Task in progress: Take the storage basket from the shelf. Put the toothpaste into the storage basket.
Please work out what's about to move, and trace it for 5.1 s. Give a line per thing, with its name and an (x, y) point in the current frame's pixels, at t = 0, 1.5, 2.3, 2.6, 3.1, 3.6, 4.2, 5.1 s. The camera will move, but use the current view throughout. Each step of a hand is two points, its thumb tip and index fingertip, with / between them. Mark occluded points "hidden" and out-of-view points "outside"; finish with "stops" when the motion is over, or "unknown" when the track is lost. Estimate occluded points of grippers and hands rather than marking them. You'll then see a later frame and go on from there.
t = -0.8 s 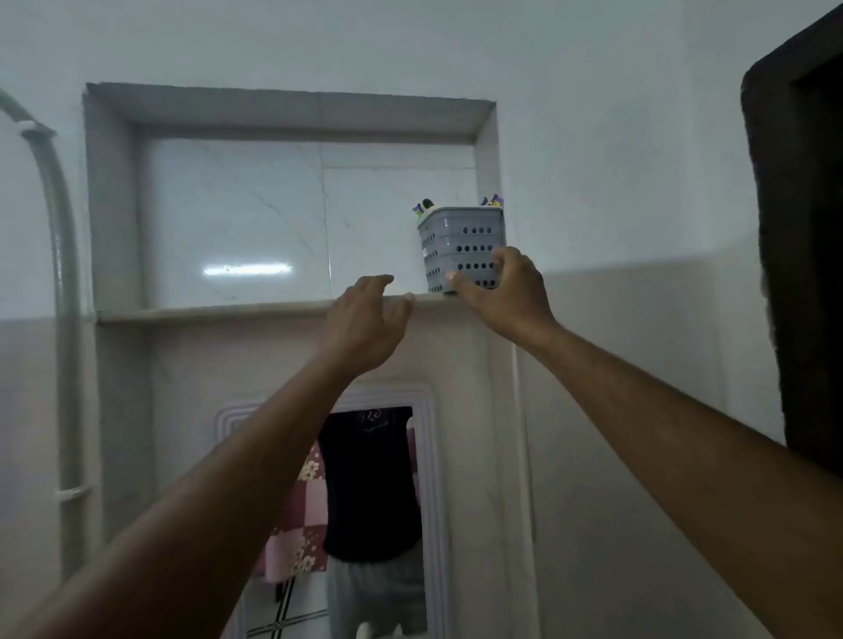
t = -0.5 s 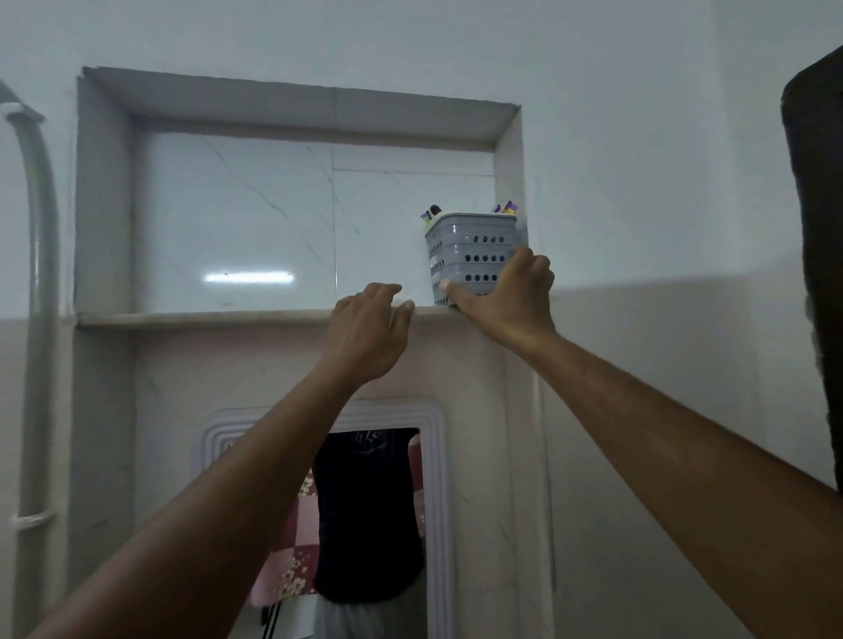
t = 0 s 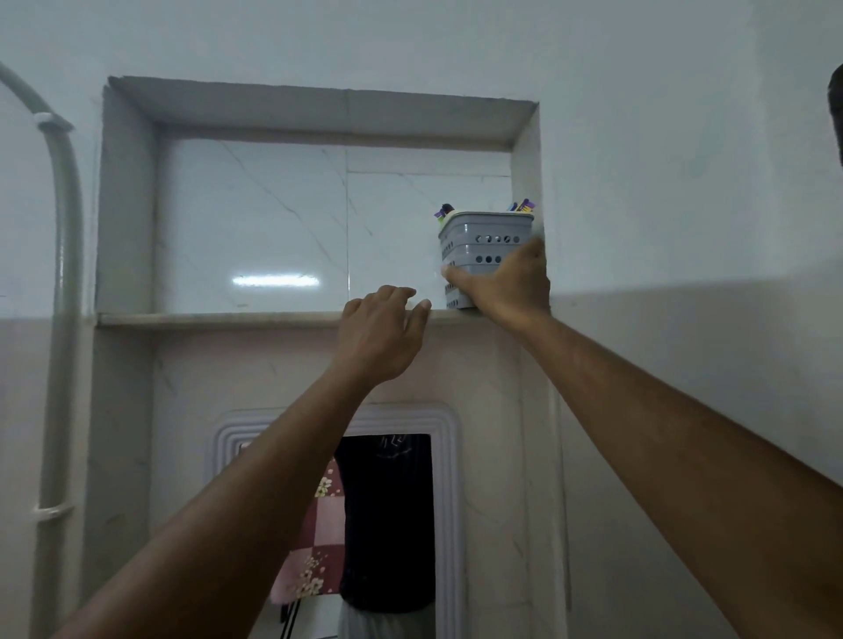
gray perforated storage basket: (486, 256) outside outside outside outside outside outside outside
left hand: (424, 303)/(410, 293) outside outside outside outside outside outside outside
right hand: (443, 268)/(518, 244) outside outside outside outside outside outside outside

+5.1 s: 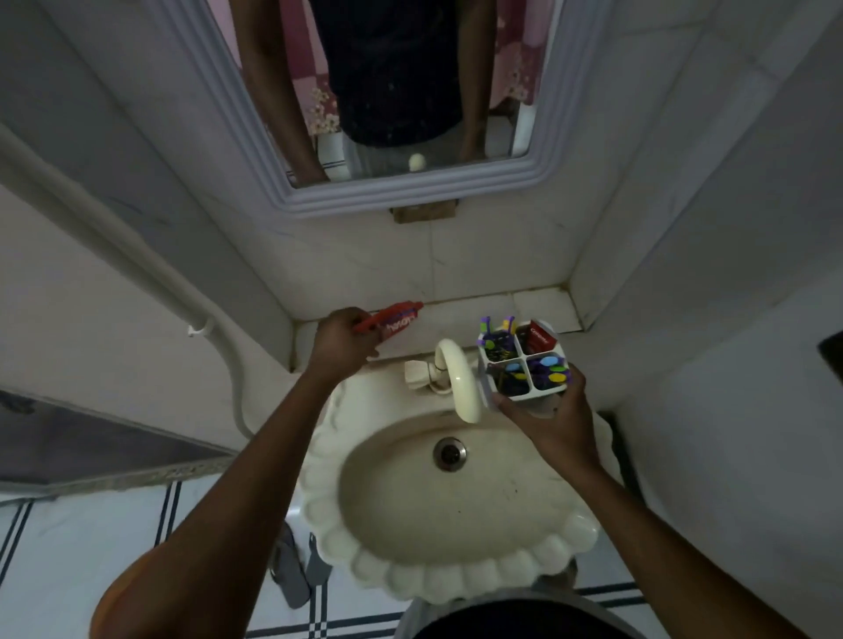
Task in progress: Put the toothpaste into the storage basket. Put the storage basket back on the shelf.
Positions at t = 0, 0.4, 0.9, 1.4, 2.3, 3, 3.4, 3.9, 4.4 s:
gray perforated storage basket: (524, 364) (527, 365) (536, 367) (540, 364) outside hidden hidden hidden hidden
purple and red toothpaste tube with white cap: (539, 337) (552, 342) (559, 341) (567, 330) hidden hidden hidden hidden hidden
orange-red Closeup toothpaste tube: (390, 319) (479, 321) (542, 382) (536, 356) hidden hidden hidden hidden hidden
left hand: (382, 331)/(374, 330) (460, 319)/(458, 304) (519, 355)/(527, 348) (506, 352)/(501, 339) outside unknown
right hand: (493, 402)/(551, 359) (500, 408)/(553, 360) (511, 408)/(560, 357) (510, 385)/(565, 341) unknown

